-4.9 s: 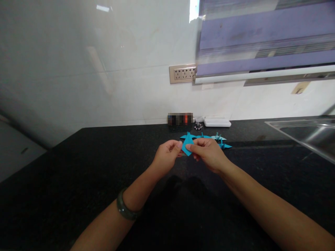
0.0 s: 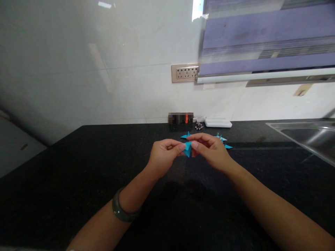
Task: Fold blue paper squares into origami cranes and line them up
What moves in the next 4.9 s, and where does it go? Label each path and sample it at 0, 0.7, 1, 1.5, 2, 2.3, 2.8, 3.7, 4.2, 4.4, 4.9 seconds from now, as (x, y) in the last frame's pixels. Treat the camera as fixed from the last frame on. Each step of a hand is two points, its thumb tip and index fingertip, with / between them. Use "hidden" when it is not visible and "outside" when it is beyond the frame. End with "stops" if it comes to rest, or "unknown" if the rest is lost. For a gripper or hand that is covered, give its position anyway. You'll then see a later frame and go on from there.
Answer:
folded blue origami paper: (188, 149) (188, 153) (186, 151) (189, 152) (187, 155) (186, 154) (185, 150) (185, 149) (183, 144) stops
left hand: (187, 146)/(185, 148) (188, 148)/(186, 149) (184, 145)/(185, 148) (186, 149)/(186, 152) (184, 149)/(185, 153) (185, 148)/(184, 151) (190, 153)/(187, 159) (189, 152)/(187, 158) (184, 146)/(185, 150) (187, 148)/(187, 151) (183, 144)/(180, 153)
right hand: (191, 145)/(187, 142) (190, 148)/(189, 151) (190, 146)/(189, 150) (186, 151)/(190, 155) (188, 149)/(189, 155) (191, 149)/(187, 155) (188, 147)/(186, 150) (187, 146)/(189, 148) (188, 144)/(190, 150) (188, 145)/(192, 152) (187, 146)/(192, 156)

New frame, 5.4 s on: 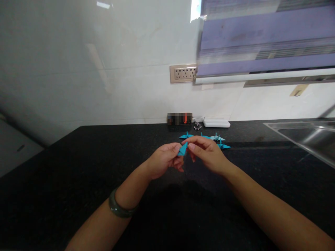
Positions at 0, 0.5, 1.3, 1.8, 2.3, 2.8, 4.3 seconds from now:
left hand: (183, 146)/(182, 156) (184, 145)/(188, 152) (182, 143)/(182, 145) (183, 145)/(180, 145) (183, 147)/(180, 143) (183, 148)/(180, 145) (186, 149)/(183, 148)
right hand: (189, 146)/(184, 145) (190, 143)/(191, 147) (186, 144)/(188, 150) (186, 145)/(187, 148) (186, 146)/(186, 147) (186, 147)/(186, 144) (186, 147)/(186, 148)

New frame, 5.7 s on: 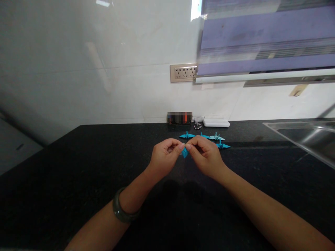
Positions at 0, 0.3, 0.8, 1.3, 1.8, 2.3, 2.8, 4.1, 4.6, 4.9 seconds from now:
folded blue origami paper: (185, 151) (183, 149) (183, 152) (182, 152) (183, 147) (182, 150) (183, 145) (181, 145) (179, 150) (181, 142)
left hand: (185, 146)/(183, 149) (182, 145)/(181, 148) (183, 146)/(183, 149) (181, 144)/(180, 148) (189, 150)/(187, 157) (189, 154)/(186, 162) (186, 149)/(185, 154) (182, 145)/(179, 146) (184, 146)/(180, 146) (182, 144)/(182, 145)

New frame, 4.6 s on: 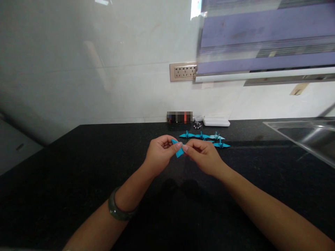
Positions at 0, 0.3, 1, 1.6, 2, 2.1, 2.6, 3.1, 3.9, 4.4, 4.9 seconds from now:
folded blue origami paper: (178, 149) (180, 141) (179, 143) (181, 139) (180, 139) (180, 139) (181, 138) (182, 142) stops
left hand: (183, 144)/(179, 145) (181, 142)/(181, 144) (178, 140)/(178, 145) (184, 146)/(182, 141) (181, 144)/(181, 143) (181, 144)/(182, 143) (177, 140)/(178, 142) (178, 140)/(180, 144) (177, 139)/(179, 144) (180, 142)/(181, 143) (182, 145)/(184, 145)
right hand: (183, 147)/(186, 155) (186, 142)/(185, 151) (181, 149)/(183, 152) (185, 144)/(186, 148) (184, 144)/(185, 145) (186, 142)/(187, 147) (187, 142)/(188, 150) (187, 139)/(186, 144) (186, 143)/(184, 146) (189, 140)/(187, 140) (190, 140)/(189, 133)

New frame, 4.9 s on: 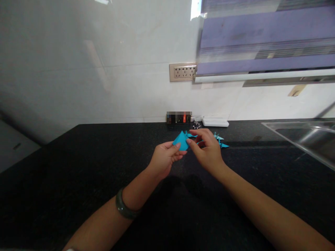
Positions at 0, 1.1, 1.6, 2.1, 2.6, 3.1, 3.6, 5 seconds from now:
folded blue origami paper: (181, 142) (182, 141) (182, 141) (183, 140) (184, 140) (184, 145) (188, 148) (187, 153)
left hand: (182, 145)/(184, 145) (183, 145)/(184, 144) (184, 148)/(182, 150) (185, 148)/(185, 149) (184, 148)/(186, 150) (185, 148)/(186, 149) (183, 150)/(186, 155) (185, 148)/(186, 148)
right hand: (190, 141)/(189, 133) (188, 142)/(188, 140) (188, 142)/(188, 139) (186, 146)/(183, 147) (186, 147)/(181, 147) (185, 153)/(178, 152) (188, 147)/(182, 141) (189, 148)/(185, 147)

